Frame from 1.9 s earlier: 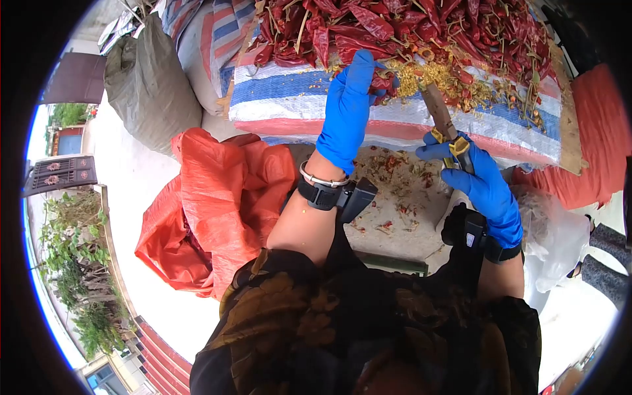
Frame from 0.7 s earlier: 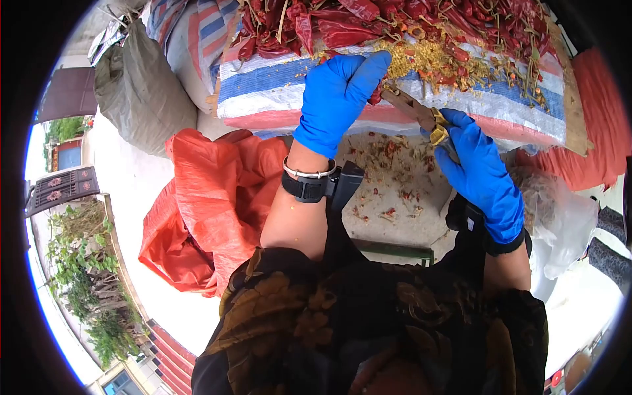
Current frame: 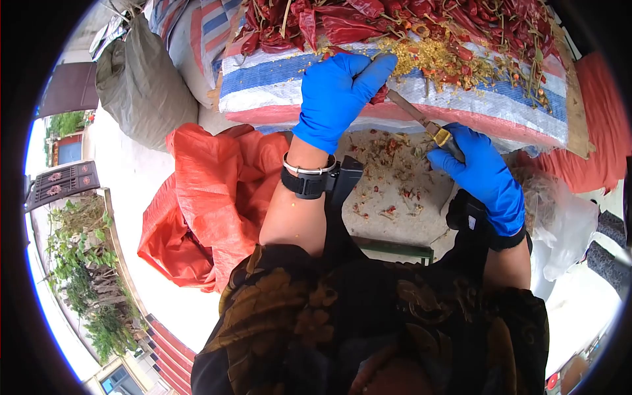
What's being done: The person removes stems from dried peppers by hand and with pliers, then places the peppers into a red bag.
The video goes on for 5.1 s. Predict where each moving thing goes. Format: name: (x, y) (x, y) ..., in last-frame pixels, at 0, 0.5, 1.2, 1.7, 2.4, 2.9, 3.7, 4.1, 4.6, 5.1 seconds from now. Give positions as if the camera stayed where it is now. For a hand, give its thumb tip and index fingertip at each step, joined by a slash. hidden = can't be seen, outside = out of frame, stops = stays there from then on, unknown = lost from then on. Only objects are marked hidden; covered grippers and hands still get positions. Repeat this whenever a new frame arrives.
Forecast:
yellow and black pliers: (436, 132) (464, 111) (493, 88) (476, 92) (580, 105) (573, 109) (562, 116) stops
bunch of dried red peppers: (377, 93) (356, 66) (378, 65) (432, 107) (343, 42) (280, 50) (386, 62) (414, 76) (439, 95) (438, 90)
left hand: (388, 66)/(377, 83) (328, 35)/(333, 48) (371, 39)/(379, 50) (443, 88)/(444, 71) (321, 19)/(343, 32) (298, 38)/(298, 44) (390, 66)/(387, 36) (422, 81)/(427, 68) (463, 122)/(462, 102) (464, 114)/(462, 100)
right hand: (437, 155)/(446, 134) (460, 135)/(471, 126) (500, 117)/(506, 105) (486, 114)/(489, 94) (564, 105)/(565, 108) (504, 76)/(515, 56) (438, 56)/(421, 65) (439, 103)/(445, 72) (469, 102)/(466, 94) (485, 91)/(477, 93)

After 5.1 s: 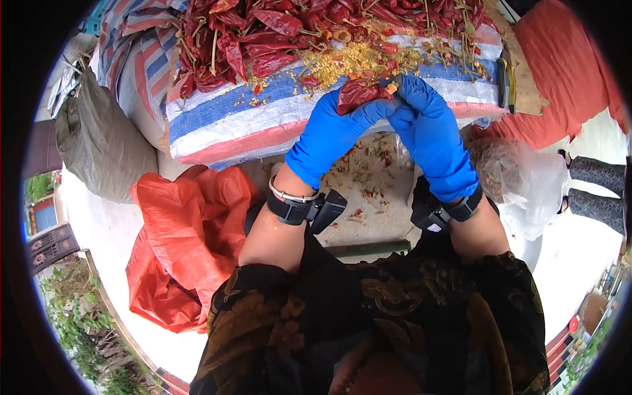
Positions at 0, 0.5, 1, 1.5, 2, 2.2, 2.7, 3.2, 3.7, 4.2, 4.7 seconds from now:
bunch of dried red peppers: (360, 95) (238, 82) (210, 105) (234, 88) (253, 78) (272, 76) (259, 82) (252, 81) (222, 90) (254, 77) (262, 77)
left hand: (390, 111)/(387, 97) (271, 65)/(266, 64) (219, 85)/(225, 86) (245, 76)/(243, 75) (273, 78)/(280, 71) (298, 81)/(296, 83) (291, 83)/(292, 63) (276, 76)/(276, 74) (242, 75)/(246, 76) (277, 77)/(261, 57) (296, 80)/(282, 60)
right hand: (410, 82)/(401, 87) (397, 71)/(398, 36) (284, 77)/(265, 55) (276, 78)/(276, 71) (277, 59)/(273, 54) (291, 60)/(292, 57) (308, 49)/(294, 56) (346, 21)/(340, 16) (303, 42)/(307, 32) (289, 47)/(284, 42) (296, 56)/(293, 53)

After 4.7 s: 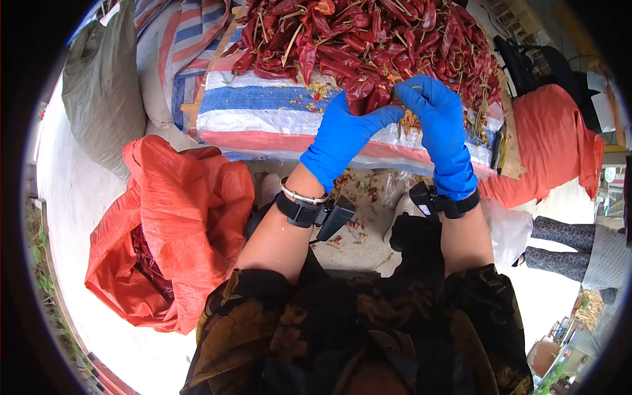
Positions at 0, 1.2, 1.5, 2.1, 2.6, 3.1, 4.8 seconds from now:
bunch of dried red peppers: (367, 93) (307, 81) (320, 80) (363, 87) (334, 80) (366, 93) (373, 104)
left hand: (399, 109)/(388, 88) (342, 80)/(338, 79) (355, 86)/(339, 72) (380, 98)/(358, 67) (363, 90)/(352, 76) (398, 111)/(385, 84) (394, 111)/(391, 92)
right hand: (403, 92)/(399, 88) (383, 83)/(393, 82) (408, 79)/(408, 82) (404, 85)/(402, 80) (400, 89)/(399, 63) (404, 92)/(400, 88) (509, 148)/(507, 151)

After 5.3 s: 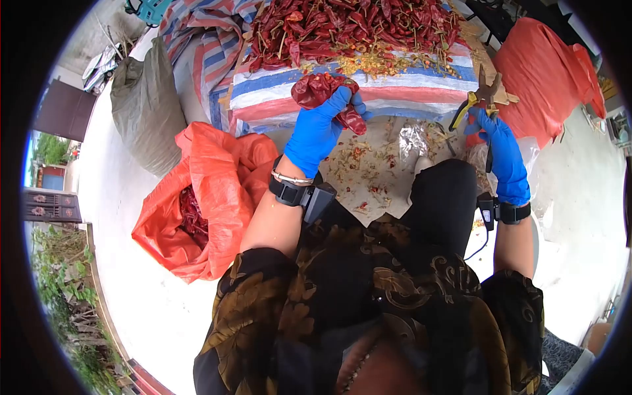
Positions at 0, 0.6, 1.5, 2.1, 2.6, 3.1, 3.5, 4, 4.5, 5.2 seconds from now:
yellow and black pliers: (480, 102) (430, 208) (420, 224) (421, 222) (420, 226) (416, 223) (431, 221) (413, 227) (408, 222) (422, 223)
bunch of dried red peppers: (324, 95) (311, 159) (335, 181) (345, 179) (341, 182) (335, 173) (287, 158) (299, 170) (321, 175) (334, 178)
left hand: (342, 90)/(349, 83) (330, 159)/(337, 151) (358, 191)/(356, 167) (361, 199)/(360, 165) (365, 203)/(365, 178) (360, 191)/(358, 167) (324, 166)/(319, 150) (322, 178)/(330, 162) (347, 190)/(345, 169) (358, 194)/(357, 170)
right hand: (483, 114)/(474, 117) (428, 252)/(414, 241) (427, 260)/(421, 247) (427, 256)/(427, 240) (420, 257)/(426, 259) (421, 253)/(419, 249) (425, 250)/(429, 250) (417, 262)/(409, 255) (414, 255)/(408, 238) (415, 249)/(427, 255)

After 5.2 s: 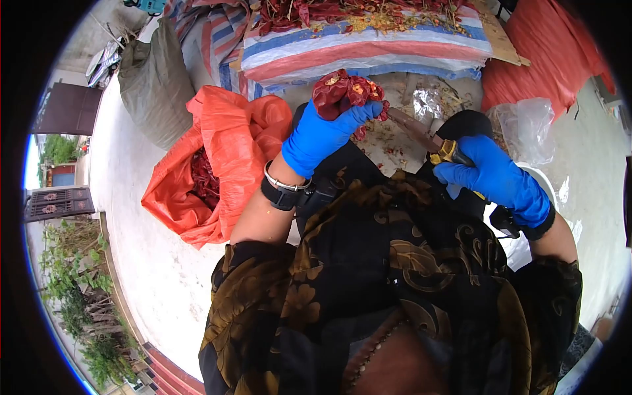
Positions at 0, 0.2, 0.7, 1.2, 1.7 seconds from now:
yellow and black pliers: (442, 150) (452, 153) (433, 140) (423, 140) (434, 125)
bunch of dried red peppers: (348, 95) (333, 86) (312, 82) (332, 97) (180, 161)
left hand: (374, 109)/(371, 88) (353, 92)/(352, 80) (334, 83)/(343, 76) (355, 114)/(352, 93) (198, 155)/(182, 160)
right hand: (438, 169)/(451, 181) (451, 172)/(460, 180) (440, 163)/(434, 156) (426, 166)/(430, 162) (440, 139)/(434, 134)

